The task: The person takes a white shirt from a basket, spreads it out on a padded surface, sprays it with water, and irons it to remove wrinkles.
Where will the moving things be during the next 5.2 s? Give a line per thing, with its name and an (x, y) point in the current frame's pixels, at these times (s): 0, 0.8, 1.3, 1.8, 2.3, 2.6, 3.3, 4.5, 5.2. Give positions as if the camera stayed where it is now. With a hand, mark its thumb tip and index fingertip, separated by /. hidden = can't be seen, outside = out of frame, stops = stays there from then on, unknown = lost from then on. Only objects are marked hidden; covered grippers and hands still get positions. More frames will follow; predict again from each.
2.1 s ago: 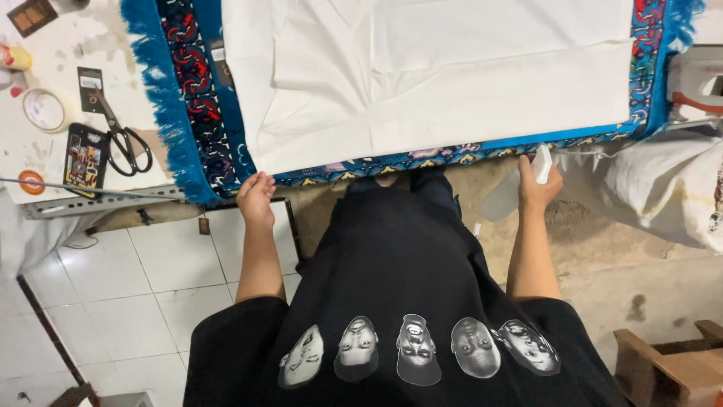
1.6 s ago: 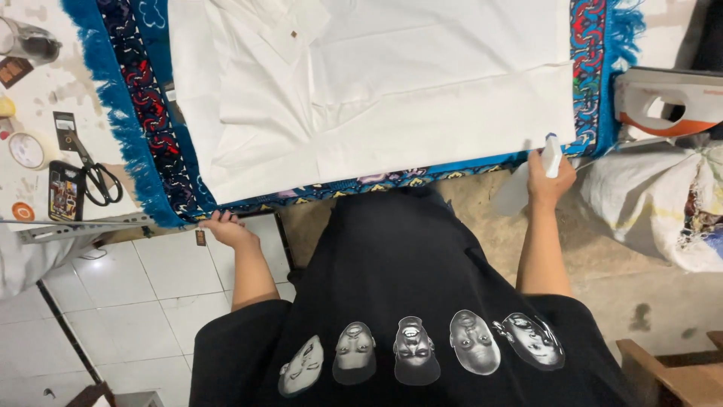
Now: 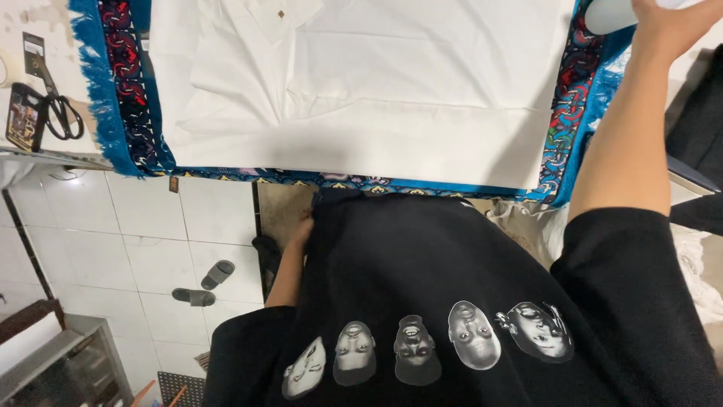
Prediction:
white iron with orange handle: (689, 184) (626, 174) (434, 191) (385, 171) (383, 173) (381, 144) (384, 143) (494, 171) (402, 161)
left hand: (314, 218)/(314, 210) (263, 191)/(248, 175) (337, 165)/(340, 139) (337, 160)/(336, 131) (335, 158)/(334, 129) (336, 159)/(334, 130) (335, 161)/(334, 132) (339, 161)/(335, 132) (342, 160)/(341, 130)

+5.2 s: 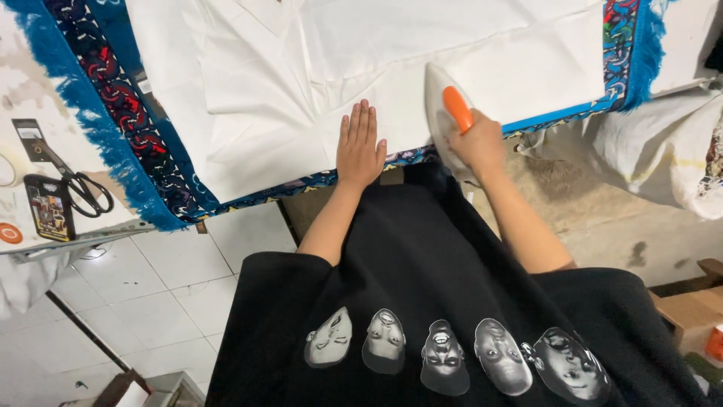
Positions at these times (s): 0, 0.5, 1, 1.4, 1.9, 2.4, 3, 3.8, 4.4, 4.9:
white iron with orange handle: (452, 116) (600, 74) (623, 62) (533, 89) (563, 68) outside outside stops
left hand: (385, 138)/(374, 107) (385, 135)/(374, 104) (390, 136)/(379, 104) (406, 125)/(391, 95) (409, 123)/(394, 92) outside outside (578, 32)/outside (522, 97)/(532, 55) (510, 94)/(510, 54)
right hand: (457, 131)/(464, 125) (603, 73)/(617, 83) (626, 83)/(644, 77) (540, 103)/(550, 88) (577, 79)/(585, 68) outside (682, 55)/outside (568, 55)/(591, 21) outside (591, 26)/outside

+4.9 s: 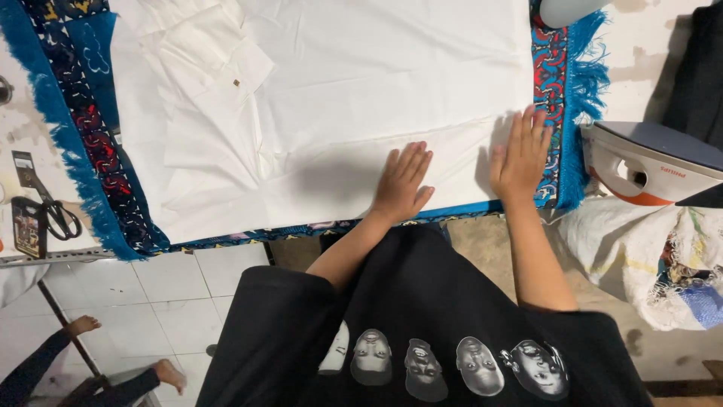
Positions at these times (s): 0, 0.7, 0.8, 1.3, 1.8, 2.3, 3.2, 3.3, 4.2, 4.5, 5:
white iron with orange handle: (651, 165) (661, 161) (658, 161) (397, 201) (514, 166) (371, 184) (305, 218) (300, 216) (276, 215) (258, 214) (244, 220)
left hand: (433, 188)/(431, 153) (358, 205)/(344, 177) (344, 208)/(327, 182) (329, 212)/(314, 184) (312, 216)/(297, 188) (200, 227)/(172, 218) (173, 238)/(177, 239) (180, 233)/(178, 238) (176, 235)/(179, 237) (163, 242)/(174, 242) (171, 242)/(176, 240)
right hand: (499, 142)/(518, 109) (644, 171)/(694, 189) (655, 177)/(681, 183) (402, 214)/(411, 197) (522, 179)/(525, 163) (377, 198)/(377, 183) (303, 235)/(308, 220) (301, 234)/(306, 218) (273, 232)/(280, 217) (254, 232)/(263, 215) (239, 235)/(249, 217)

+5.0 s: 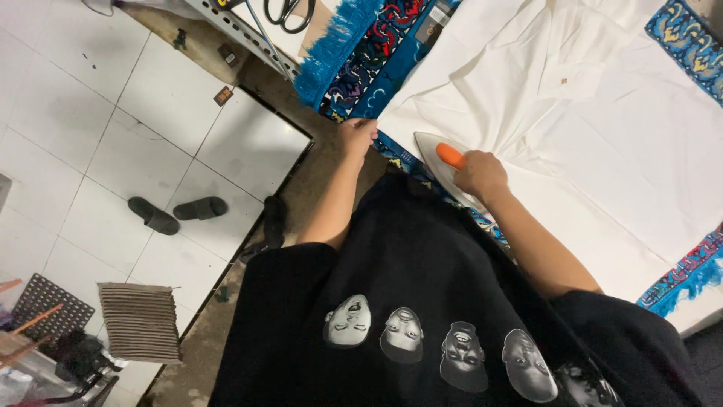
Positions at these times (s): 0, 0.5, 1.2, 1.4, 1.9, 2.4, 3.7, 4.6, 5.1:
white iron with orange handle: (454, 164) (413, 136) (498, 193) (457, 169) (416, 143) (405, 141) (421, 143) (493, 187) (465, 177)
left hand: (376, 122)/(373, 123) (369, 121)/(370, 127) (378, 125)/(375, 124) (377, 124)/(368, 124) (354, 149)/(354, 155) (386, 191)/(375, 197) (377, 193)/(367, 207) (367, 147)/(365, 153) (393, 132)/(382, 135)
right hand: (454, 174)/(464, 167) (416, 149)/(425, 142) (496, 207)/(504, 198) (457, 184)/(465, 175) (416, 161)/(425, 153) (405, 158)/(414, 152) (419, 158)/(430, 152) (494, 205)/(499, 196) (472, 192)/(473, 186)

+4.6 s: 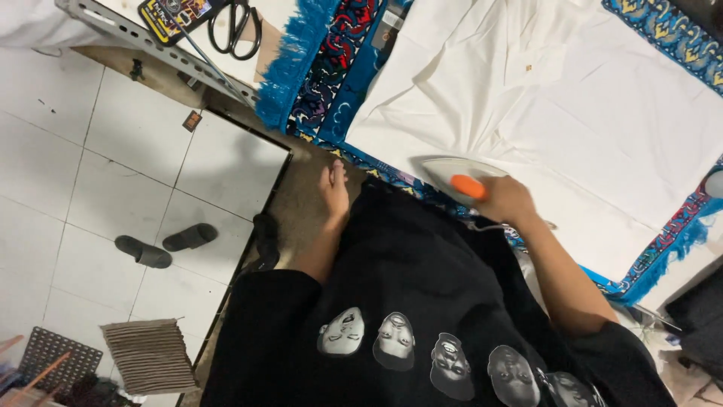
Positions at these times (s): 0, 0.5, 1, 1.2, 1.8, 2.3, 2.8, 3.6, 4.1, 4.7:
white iron with orange handle: (470, 184) (443, 175) (521, 204) (496, 209) (440, 180) (396, 150) (394, 171) (521, 192) (530, 188) (536, 186)
left hand: (339, 160)/(339, 164) (363, 140)/(353, 144) (356, 135)/(350, 140) (359, 134)/(352, 138) (351, 130)/(340, 130) (318, 138)/(318, 140) (302, 154)/(315, 153) (449, 192)/(448, 165) (471, 188)/(472, 162) (475, 202)/(477, 182)
right hand: (474, 203)/(478, 192) (451, 190)/(452, 183) (520, 221)/(525, 214) (500, 226)/(503, 219) (443, 197)/(447, 192) (398, 170)/(406, 163) (397, 189)/(400, 180) (523, 207)/(529, 198) (534, 202)/(541, 194) (538, 201)/(549, 194)

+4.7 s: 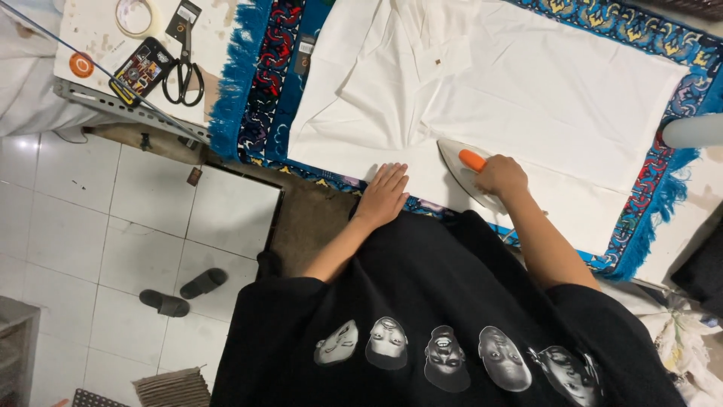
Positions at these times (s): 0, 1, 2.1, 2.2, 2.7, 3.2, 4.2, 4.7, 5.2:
white iron with orange handle: (472, 170) (491, 203) (470, 202) (476, 196) (472, 202) (477, 197) (585, 240) (625, 248) outside
left hand: (410, 193)/(409, 175) (409, 199)/(411, 171) (413, 193)/(420, 164) (414, 191)/(420, 163) (414, 191)/(421, 165) (444, 214)/(460, 189) (467, 235)/(485, 212) (458, 229)/(468, 204) (365, 231)/(343, 232)
right hand: (475, 183)/(489, 176) (488, 215)/(493, 216) (477, 200)/(483, 215) (484, 190)/(489, 206) (479, 199)/(486, 214) (483, 194)/(489, 210) (604, 230)/(607, 247) (655, 238)/(649, 254) outside

